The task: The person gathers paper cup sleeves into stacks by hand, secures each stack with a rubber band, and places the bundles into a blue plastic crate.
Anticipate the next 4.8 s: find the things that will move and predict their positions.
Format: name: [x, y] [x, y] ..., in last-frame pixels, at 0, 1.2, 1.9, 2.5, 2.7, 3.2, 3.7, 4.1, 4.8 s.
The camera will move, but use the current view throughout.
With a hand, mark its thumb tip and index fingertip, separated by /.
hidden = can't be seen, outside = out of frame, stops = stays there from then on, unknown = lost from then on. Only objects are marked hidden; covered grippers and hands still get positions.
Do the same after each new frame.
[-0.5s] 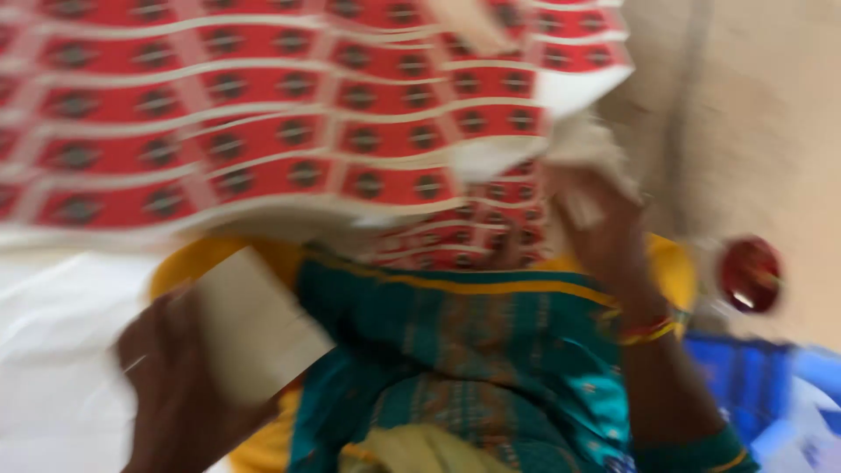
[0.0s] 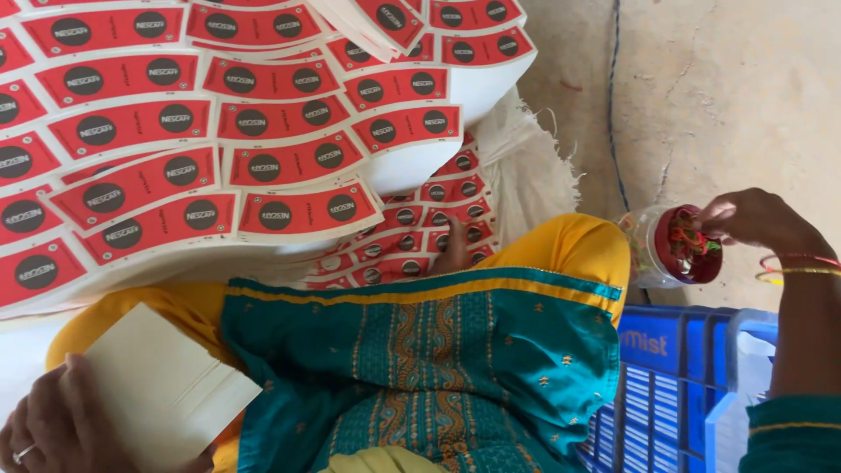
stack of red Nescafe paper cup sleeves: [162, 388] [174, 376] outside [272, 427] [260, 466] [194, 450] [82, 383] [108, 398] [118, 435]
green rubber band: hidden hidden [163, 446] [209, 413] [243, 408] [179, 383] [97, 400] [131, 380] [122, 391]
left hand: [184, 423]/[83, 364] [224, 434]/[91, 348] outside/[221, 367] outside/[234, 367] outside/[223, 372] outside/[177, 344] [159, 457]/outside outside [139, 425]/[7, 410]
right hand: [704, 226]/[701, 223] [460, 220]/[469, 175] outside [313, 462]/[189, 416] [337, 431]/[222, 330] [302, 354]/[285, 319] [216, 275]/[204, 265] [197, 275]/[154, 248] [104, 416]/[53, 348]

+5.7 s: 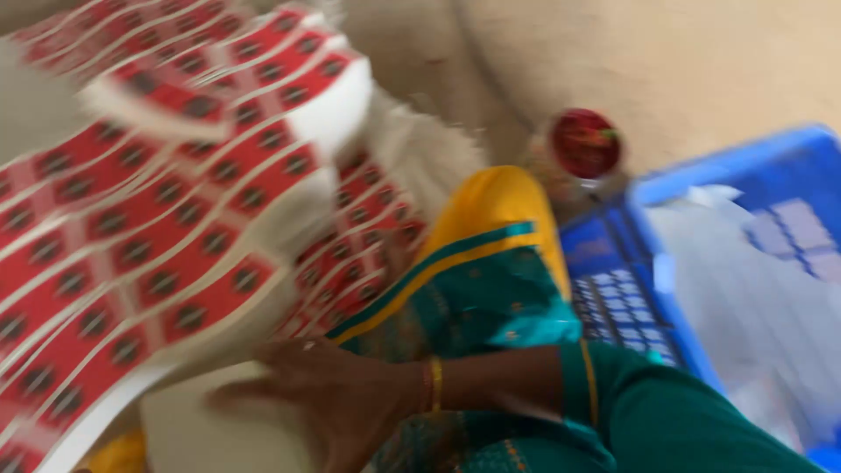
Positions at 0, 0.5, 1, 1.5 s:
stack of red Nescafe paper cup sleeves: [226, 424] [840, 293] [746, 353] [692, 334]
green rubber band: [583, 355] [762, 299] hidden hidden
left hand: [174, 410]/[180, 370] [273, 318]/[273, 298] unknown
right hand: outside/[231, 392] outside/[838, 277] [773, 350]/[746, 356] [712, 328]/[739, 372]

